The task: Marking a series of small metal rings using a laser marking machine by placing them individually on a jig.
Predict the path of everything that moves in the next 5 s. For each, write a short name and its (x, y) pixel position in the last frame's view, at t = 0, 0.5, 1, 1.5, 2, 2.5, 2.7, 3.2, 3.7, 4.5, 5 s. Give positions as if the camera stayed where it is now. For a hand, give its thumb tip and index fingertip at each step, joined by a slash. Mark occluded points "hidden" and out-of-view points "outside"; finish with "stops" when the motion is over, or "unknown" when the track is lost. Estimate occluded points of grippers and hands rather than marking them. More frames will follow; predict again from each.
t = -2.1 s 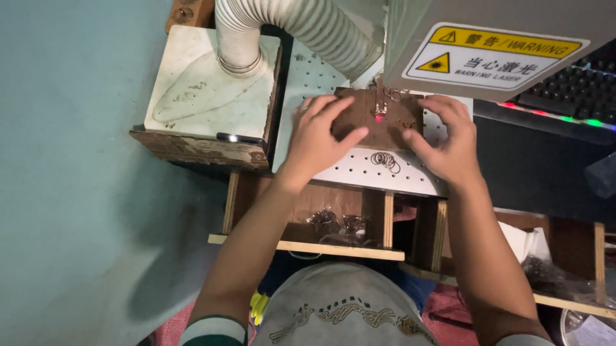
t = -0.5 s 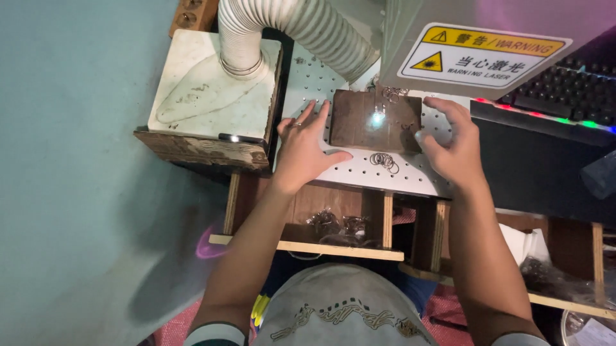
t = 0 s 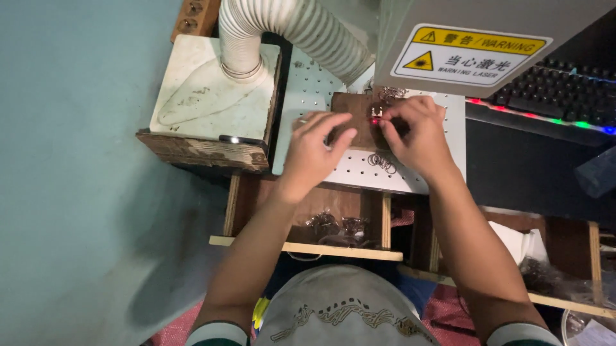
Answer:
small metal ring: (376, 119) (407, 178) (412, 194) (413, 112) (398, 93) hidden hidden hidden hidden hidden hidden
small metal ring: hidden hidden hidden hidden hidden (374, 153) (375, 134) (373, 123) (377, 118) stops
left hand: (355, 133)/(352, 118) (396, 177)/(401, 173) (400, 194)/(406, 189) (377, 169)/(379, 158) (386, 167)/(387, 165) (374, 154)/(378, 153) (367, 139)/(371, 132) (363, 132)/(363, 118) (368, 118)/(371, 111) (370, 119)/(372, 117) (360, 153)/(330, 103)
right hand: (382, 124)/(385, 121) (409, 180)/(424, 177) (419, 194)/(465, 201) (414, 108)/(418, 110) (409, 97)/(407, 98) (410, 101)/(412, 98) (384, 132)/(385, 122) (383, 132)/(385, 121) (384, 120)/(383, 116) (387, 118)/(384, 115) (393, 161)/(413, 119)

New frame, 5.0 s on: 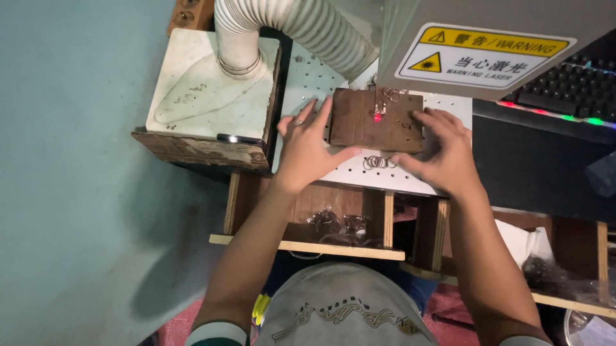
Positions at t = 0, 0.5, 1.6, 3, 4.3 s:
small metal ring: hidden hidden (370, 162) (378, 118) (378, 116)
left hand: (360, 152)/(329, 100) (352, 151)/(331, 110) (373, 177)/(367, 167) (366, 117)/(368, 113) (367, 116)/(363, 101)
right hand: (393, 161)/(416, 116) (398, 158)/(411, 118) (394, 112)/(393, 97) (387, 120)/(387, 121) (402, 118)/(407, 102)

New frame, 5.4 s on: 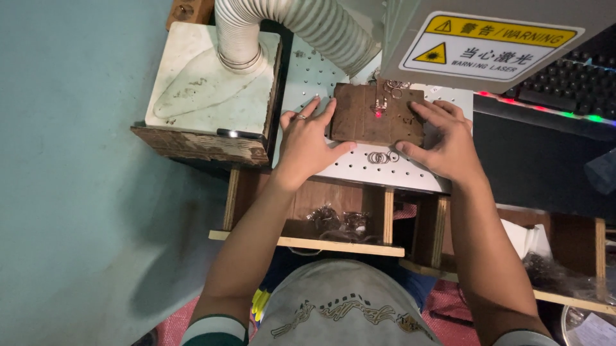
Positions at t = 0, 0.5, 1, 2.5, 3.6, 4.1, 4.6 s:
left hand: (352, 146)/(332, 102) (352, 146)/(332, 103) (354, 153)/(327, 95) (370, 116)/(373, 109) (356, 139)/(333, 93) (350, 146)/(333, 100) (350, 146)/(333, 101)
right hand: (399, 148)/(414, 105) (399, 149)/(413, 105) (424, 131)/(431, 98) (392, 117)/(391, 113) (402, 143)/(420, 102) (399, 149)/(415, 109) (400, 149)/(417, 109)

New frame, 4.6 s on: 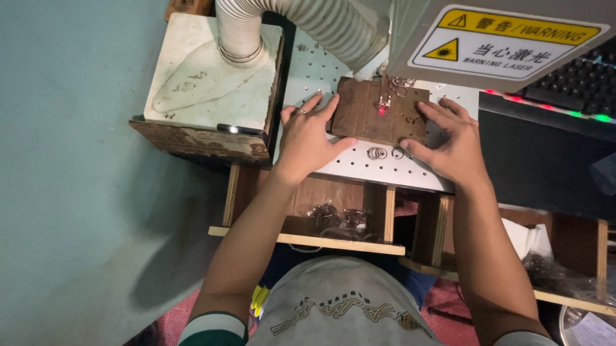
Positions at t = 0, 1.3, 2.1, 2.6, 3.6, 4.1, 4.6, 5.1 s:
small metal ring: (382, 108) (393, 86) hidden hidden hidden hidden hidden hidden
small metal ring: (398, 153) hidden (374, 115) (383, 108) stops
left hand: (353, 143)/(336, 96) (394, 158)/(391, 163) (359, 115)/(365, 114) (373, 107)/(373, 102) (355, 146)/(335, 94) (348, 143)/(335, 100) (349, 144)/(334, 100) (376, 163)/(378, 157)
right hand: (403, 147)/(421, 106) (401, 100)/(398, 97) (380, 120)/(385, 109) (395, 107)/(392, 104) (401, 154)/(419, 109) (402, 152)/(417, 110) (402, 155)/(418, 110) (411, 109)/(415, 89)

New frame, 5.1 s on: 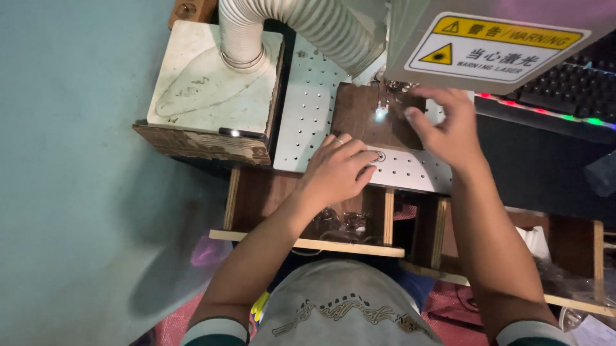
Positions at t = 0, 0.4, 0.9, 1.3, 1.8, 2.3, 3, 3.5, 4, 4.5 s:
small metal ring: hidden hidden (368, 139) (376, 130) (381, 114) stops
left hand: (375, 166)/(376, 160) (374, 160)/(375, 159) (362, 140)/(365, 137) (370, 128)/(373, 130) (369, 114)/(370, 109) (373, 113)/(374, 108) (354, 149)/(330, 95) (350, 145)/(333, 103) (350, 147)/(331, 101) (377, 165)/(375, 158)
right hand: (407, 113)/(411, 94) (390, 106)/(391, 104) (401, 93)/(404, 89) (380, 132)/(379, 136) (393, 117)/(391, 115) (392, 112)/(390, 110) (399, 155)/(418, 105) (400, 155)/(416, 108) (400, 157)/(419, 107) (415, 112)/(416, 90)

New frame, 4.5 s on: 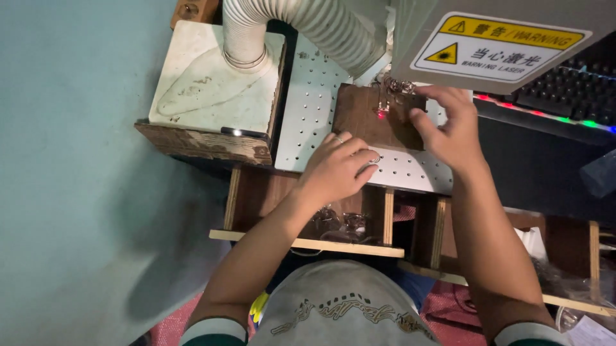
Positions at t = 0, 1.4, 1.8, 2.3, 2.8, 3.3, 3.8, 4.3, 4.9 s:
left hand: (377, 165)/(376, 159) (377, 119)/(380, 116) (369, 114)/(370, 111) (376, 114)/(378, 111) (361, 127)/(349, 105) (345, 143)/(333, 108) (345, 143)/(334, 109) (345, 145)/(334, 110) (345, 149)/(331, 108)
right hand: (414, 113)/(416, 92) (388, 122)/(394, 118) (393, 117)/(394, 113) (390, 116)/(390, 110) (405, 132)/(424, 100) (400, 155)/(415, 113) (402, 155)/(416, 113) (402, 155)/(416, 113) (408, 152)/(423, 110)

